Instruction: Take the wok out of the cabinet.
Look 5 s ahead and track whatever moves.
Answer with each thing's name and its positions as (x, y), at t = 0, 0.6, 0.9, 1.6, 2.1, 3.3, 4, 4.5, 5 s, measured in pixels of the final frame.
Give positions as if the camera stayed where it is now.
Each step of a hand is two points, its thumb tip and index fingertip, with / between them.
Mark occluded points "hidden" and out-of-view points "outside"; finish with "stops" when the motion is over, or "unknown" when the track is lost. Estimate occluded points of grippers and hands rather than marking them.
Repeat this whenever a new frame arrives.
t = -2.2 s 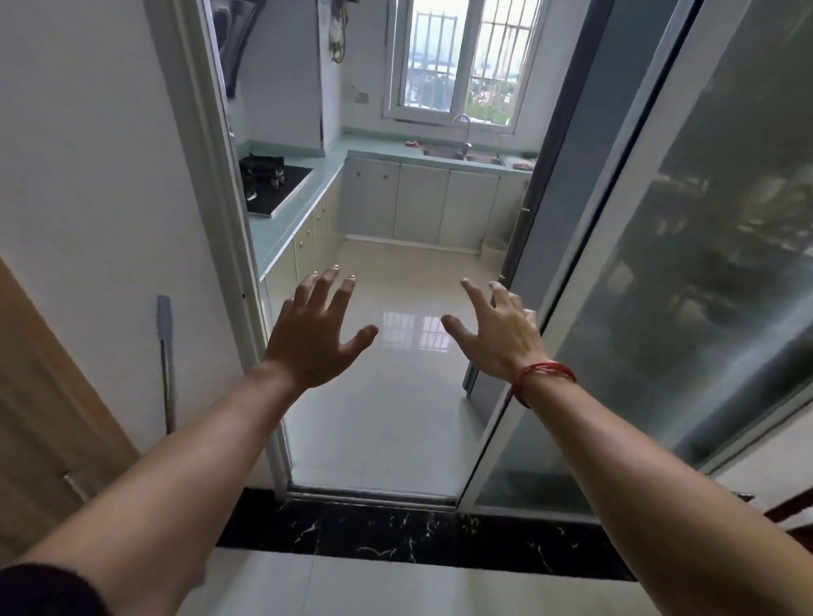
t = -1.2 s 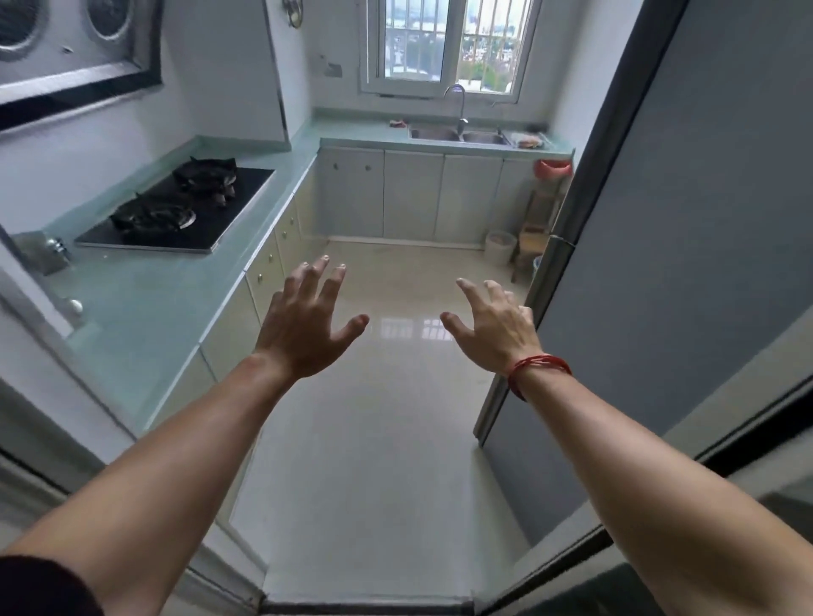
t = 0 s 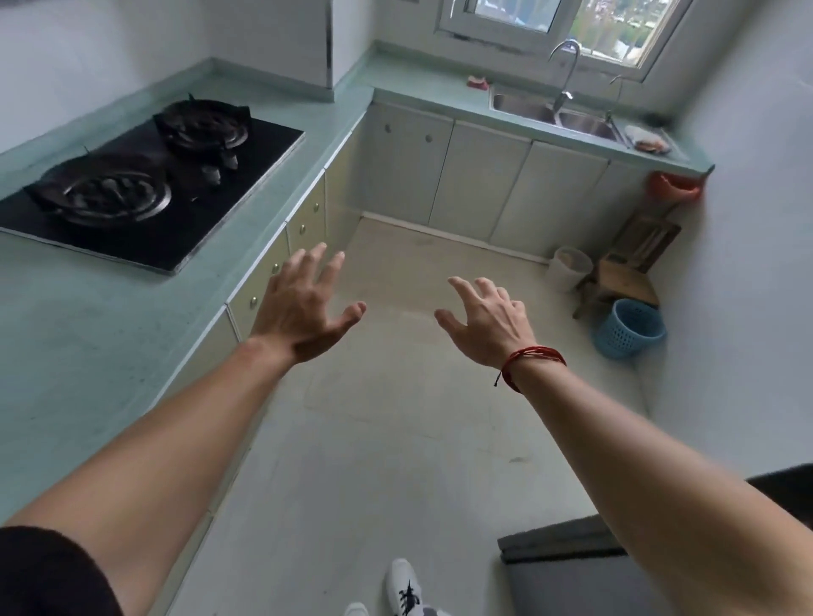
pale cabinet door: (206, 359) (206, 359) (206, 359) (206, 359) (219, 378) (266, 394) (305, 365) (309, 360) (280, 382)
left hand: (361, 304)/(336, 257) (209, 267)/(163, 259) (160, 335)/(107, 345) (139, 410)/(87, 411) (134, 439)/(90, 439) (130, 437)/(91, 439) (135, 440)/(88, 437) (138, 448)/(87, 438) (172, 437)/(132, 441)
right hand: (440, 306)/(454, 274) (279, 248)/(275, 217) (230, 286)/(215, 258) (204, 360)/(200, 337) (150, 407)/(148, 400) (257, 403)/(248, 395) (334, 336)/(318, 336) (330, 350)/(325, 321) (274, 357)/(262, 323)

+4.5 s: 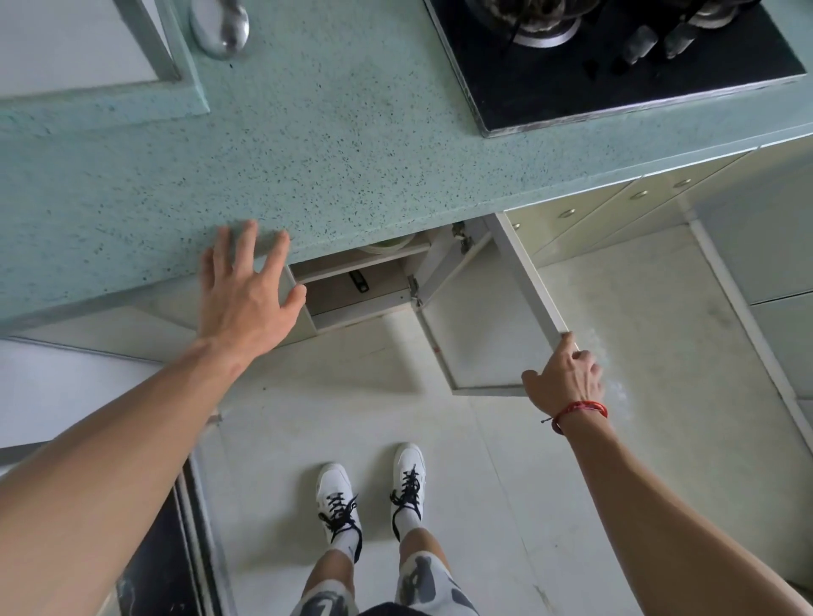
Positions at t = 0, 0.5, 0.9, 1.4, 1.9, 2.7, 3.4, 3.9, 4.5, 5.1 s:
black wok with long handle: (353, 268) (353, 268) (353, 268) (353, 268) (353, 268) (354, 280) (362, 290) (370, 314) (382, 332) (400, 359)
pale cabinet door: (490, 318) (450, 305) stops
left hand: (299, 287)/(278, 235) (324, 316)/(300, 277) (358, 338)/(339, 313) (364, 314)/(351, 292) (350, 277)/(342, 270) (366, 291)/(368, 287) (363, 298)/(360, 308) (346, 260)/(335, 248) (338, 257)/(332, 246) (352, 283)/(341, 277)
right hand: (531, 379)/(562, 341) (478, 331)/(506, 282) (430, 333)/(441, 294) (387, 323)/(398, 295) (350, 286)/(364, 263) (367, 307)/(377, 298) (373, 316)/(375, 319) (390, 347)/(398, 353) (412, 371)/(424, 379) (440, 414)/(449, 417)

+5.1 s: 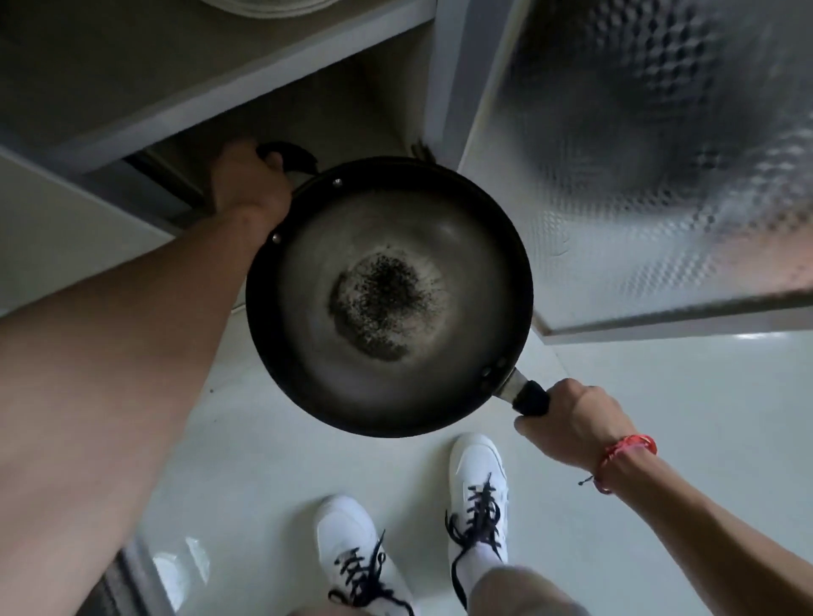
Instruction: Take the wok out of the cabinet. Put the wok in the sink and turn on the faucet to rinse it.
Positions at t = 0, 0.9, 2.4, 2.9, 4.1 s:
pale cabinet door: (642, 178) (642, 178) (642, 178) (642, 178) (504, 139)

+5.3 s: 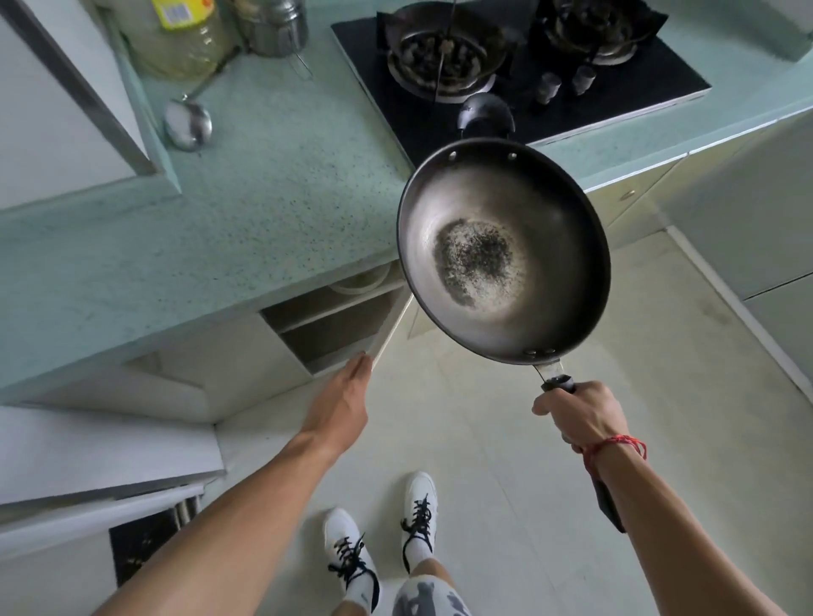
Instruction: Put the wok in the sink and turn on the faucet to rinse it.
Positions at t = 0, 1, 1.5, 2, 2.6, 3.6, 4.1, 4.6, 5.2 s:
black wok with long handle: (503, 251) (500, 236) (488, 233) (511, 231) (602, 260) outside outside outside outside
pale cabinet door: (391, 325) (358, 327) (353, 326) (353, 326) (353, 326) hidden hidden hidden hidden
left hand: (346, 392)/(363, 354) (292, 338)/(270, 249) (258, 322)/(268, 256) (329, 293)/(310, 232) (547, 78)/(525, 114) (799, 183)/(789, 210) outside outside outside
right hand: (538, 409)/(550, 415) (538, 383)/(553, 390) (529, 375)/(542, 382) (565, 377)/(576, 382) (690, 423)/(698, 428) outside outside outside outside

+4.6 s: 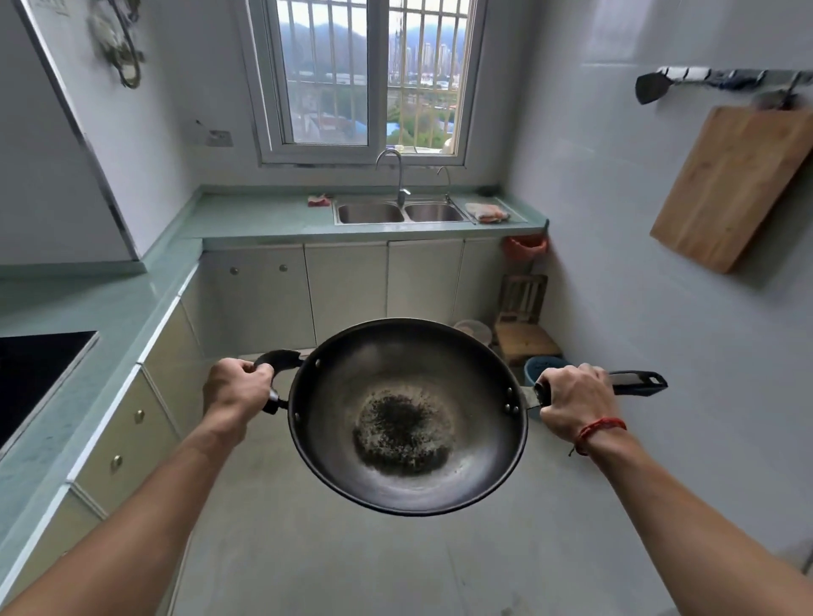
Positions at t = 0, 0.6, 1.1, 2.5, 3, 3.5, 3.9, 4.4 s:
black wok with long handle: (406, 417) (405, 349) (397, 283) (381, 211) (375, 205) (372, 206) (369, 211) (368, 219)
left hand: (265, 374)/(278, 390) (296, 310)/(304, 323) (313, 252)/(317, 264) (329, 189)/(330, 197) (329, 184)/(330, 190) (332, 188)/(335, 189) (329, 193)/(332, 196) (330, 202)/(331, 204)
right hand: (551, 398)/(540, 394) (515, 329)/(508, 326) (481, 268)/(475, 265) (431, 197)/(428, 196) (420, 190)/(417, 191) (411, 193)/(409, 193) (407, 196)/(404, 197) (406, 205)/(403, 204)

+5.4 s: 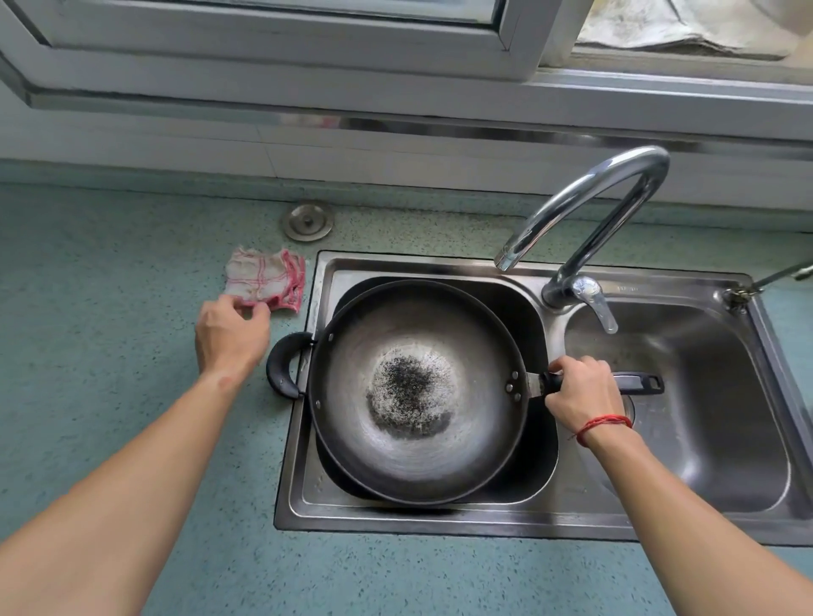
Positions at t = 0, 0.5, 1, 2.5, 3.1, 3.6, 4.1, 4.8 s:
white and pink dishcloth: (266, 279) (266, 278) (259, 256) (365, 343) (415, 375) (421, 391) (430, 416) (387, 372)
left hand: (259, 300)/(249, 303) (267, 284)/(232, 288) (255, 255)/(234, 258) (361, 336)/(361, 341) (412, 376)/(417, 362) (389, 366)/(381, 365) (292, 338)/(283, 324) (294, 338)/(297, 340)
right hand: (562, 393)/(553, 372) (560, 370)/(554, 353) (562, 355)/(560, 344) (600, 322)/(585, 323) (452, 359)/(449, 372) (422, 392)/(424, 380) (437, 408)/(449, 381) (362, 388)/(362, 377)

